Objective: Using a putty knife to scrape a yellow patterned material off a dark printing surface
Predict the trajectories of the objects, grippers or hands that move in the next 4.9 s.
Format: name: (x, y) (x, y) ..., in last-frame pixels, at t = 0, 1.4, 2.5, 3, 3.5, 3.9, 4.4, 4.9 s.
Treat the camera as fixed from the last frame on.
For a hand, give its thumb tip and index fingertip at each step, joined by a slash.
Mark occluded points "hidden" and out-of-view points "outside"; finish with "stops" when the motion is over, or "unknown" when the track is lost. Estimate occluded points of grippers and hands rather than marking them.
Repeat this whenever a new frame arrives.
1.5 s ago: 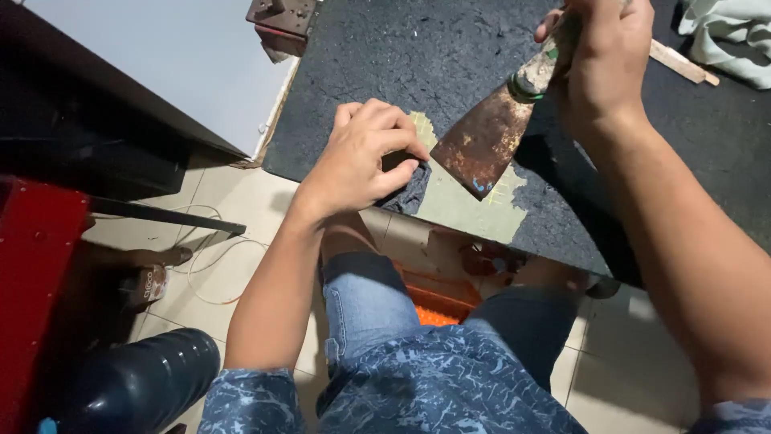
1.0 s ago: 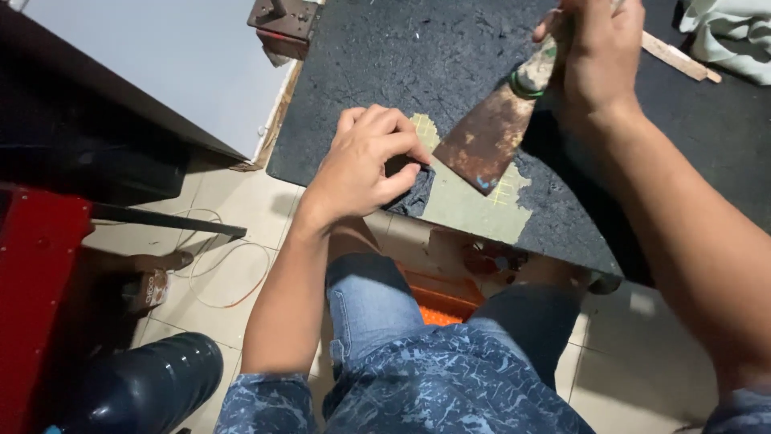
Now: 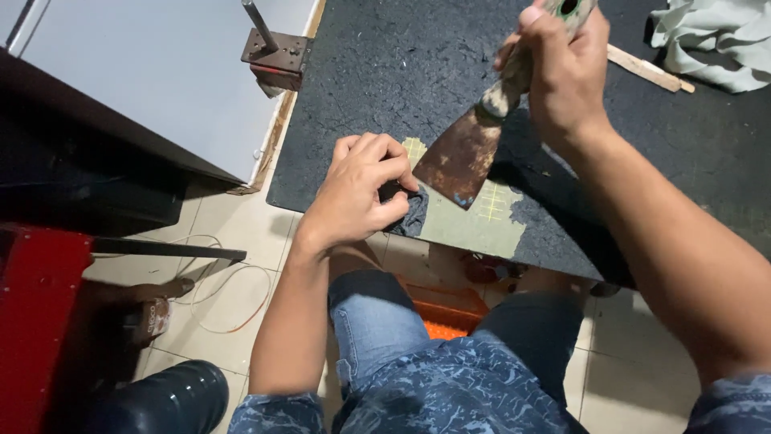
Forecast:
rusty putty knife with green handle: (476, 133) (505, 147) (484, 144) (483, 134) (484, 137) (494, 124) (492, 136) (484, 147)
left hand: (399, 193)/(408, 194) (404, 216)/(429, 195) (407, 211)/(420, 190) (405, 211)/(417, 191) (408, 216)/(415, 191) (419, 226)/(422, 190) (404, 229)/(402, 195) (407, 219)/(413, 192)
right hand: (527, 14)/(532, 25) (546, 26)/(538, 43) (497, 32)/(512, 48) (528, 15)/(535, 35) (530, 11)/(534, 24) outside/(549, 10) (579, 10)/outside (554, 22)/outside

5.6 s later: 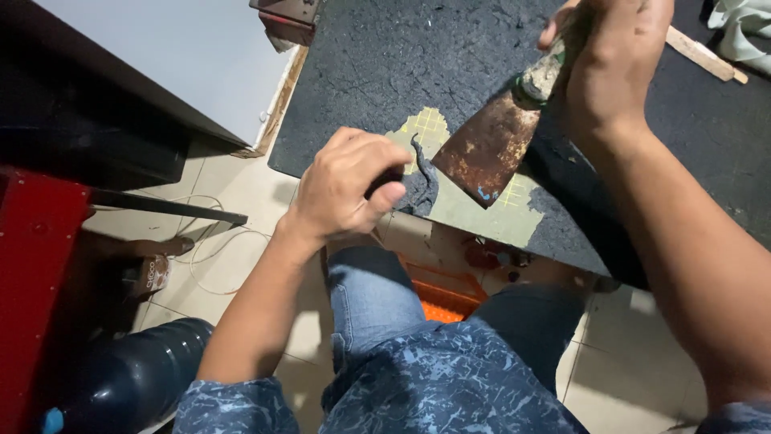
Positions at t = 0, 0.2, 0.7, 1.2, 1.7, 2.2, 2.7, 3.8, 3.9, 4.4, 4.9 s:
rusty putty knife with green handle: (510, 118) (524, 107) (502, 110) (506, 109) (497, 111) (524, 107) (502, 116) (513, 119) (505, 122) (496, 121) (494, 121)
left hand: (399, 190)/(407, 164) (424, 198)/(429, 163) (416, 191)/(414, 170) (414, 188)/(413, 173) (415, 188)/(414, 173) (396, 179)/(405, 181) (420, 188)/(414, 178) (423, 212)/(429, 172) stops
right hand: outside outside outside outside outside outside outside/(554, 16) outside outside outside/(567, 12) outside/(545, 20)

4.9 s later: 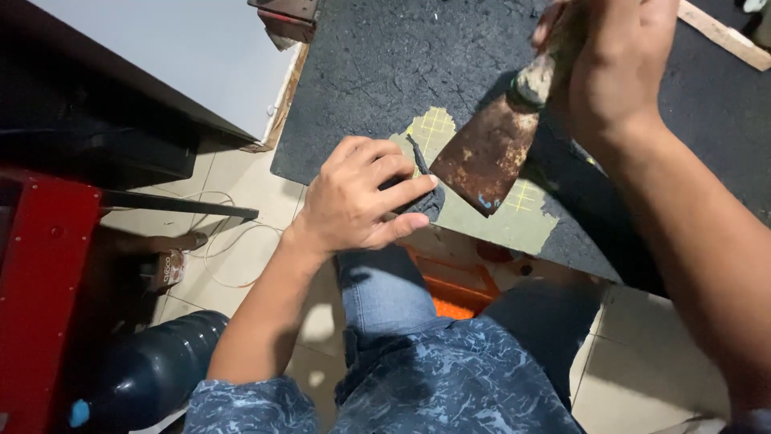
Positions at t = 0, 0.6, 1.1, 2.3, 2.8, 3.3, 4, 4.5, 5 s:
rusty putty knife with green handle: (506, 123) (523, 120) (506, 120) (509, 103) (492, 118) (521, 96) (504, 129) (503, 122) (522, 176)
left hand: (425, 224)/(431, 181) (436, 217)/(434, 175) (431, 215)/(429, 177) (418, 206)/(425, 172) (409, 194)/(423, 174) (399, 192)/(412, 157) (437, 251)/(445, 201) (428, 237)/(436, 205) (430, 226)/(429, 206)
right hand: outside/(562, 12) outside/(571, 10) outside/(578, 1) outside outside outside outside/(585, 9) (588, 55)/(601, 6) (597, 187)/(586, 140)

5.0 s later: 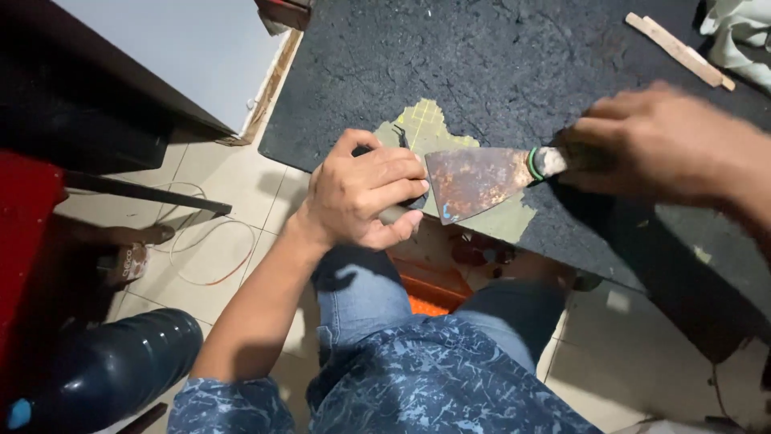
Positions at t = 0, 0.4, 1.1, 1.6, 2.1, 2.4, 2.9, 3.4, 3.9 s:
rusty putty knife with green handle: (506, 172) (511, 179) (496, 179) (508, 156) (541, 90) (530, 113) (518, 184) (569, 51) (550, 73)
left hand: (423, 209)/(422, 190) (420, 203)/(420, 192) (424, 201)/(411, 193) (415, 208)/(419, 185) (410, 213)/(425, 189) (416, 207)/(422, 186) (407, 199)/(420, 187) stops
right hand: (575, 184)/(565, 142) (570, 193)/(526, 156) (561, 188)/(524, 153) (565, 190)/(538, 126) (607, 114)/(583, 76) (567, 151)/(576, 88) (542, 139)/(572, 149) (592, 119)/(590, 75) (668, 70)/(602, 67)

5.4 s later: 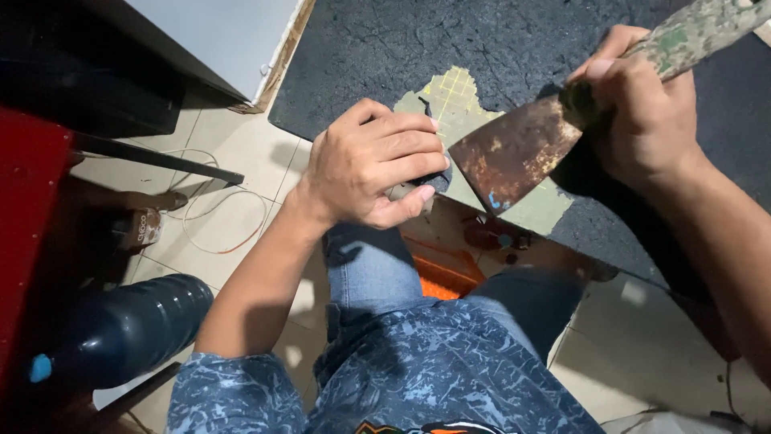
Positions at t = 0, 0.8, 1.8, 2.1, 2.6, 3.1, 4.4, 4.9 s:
rusty putty knife with green handle: (545, 130) (547, 145) (540, 124) (548, 151) (545, 130) (562, 133) (549, 149) (536, 150)
left hand: (433, 184)/(443, 165) (435, 186)/(441, 163) (431, 183)/(443, 166) (429, 182)/(442, 166) (431, 183)/(439, 165) (437, 202)/(455, 165) (428, 192)/(434, 166) (431, 192)/(432, 166)
right hand: (598, 65)/(598, 81) (596, 82)/(593, 92) (598, 78)/(596, 88) (597, 91)/(590, 104) (599, 85)/(598, 94) (627, 71)/(615, 88) (607, 103)/(599, 110) (587, 106)/(588, 112)

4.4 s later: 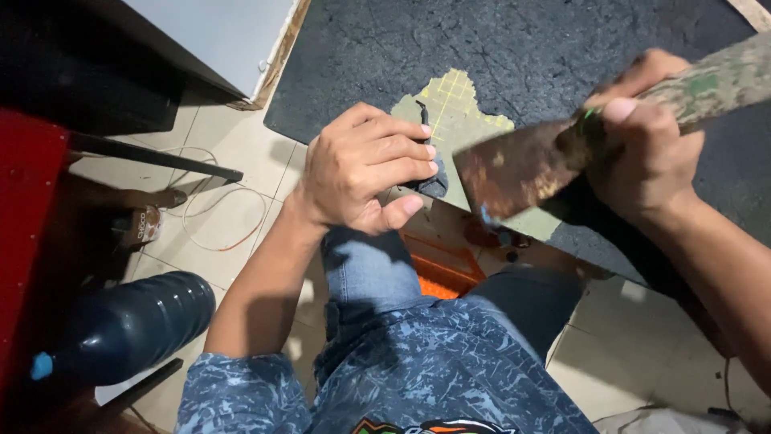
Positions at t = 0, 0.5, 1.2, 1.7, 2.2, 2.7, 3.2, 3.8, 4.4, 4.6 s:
rusty putty knife with green handle: (548, 154) (535, 155) (537, 152) (561, 166) (540, 140) (542, 146) (536, 142) (554, 127) (527, 147) (523, 146)
left hand: (425, 201)/(431, 172) (427, 201)/(429, 172) (428, 201)/(423, 173) (427, 206)/(451, 174) (424, 214)/(442, 176) (421, 204)/(430, 173) (422, 202)/(426, 176) (413, 210)/(421, 175) (418, 206)/(417, 181) (417, 207)/(414, 182)
right hand: (607, 109)/(599, 115) (588, 111)/(588, 117) (593, 112)/(592, 114) (622, 94)/(619, 114) (599, 81)/(593, 94) (597, 101)/(600, 108) (590, 97)/(592, 104) (617, 74)/(614, 91) (574, 100)/(587, 116) (569, 102)/(582, 114)

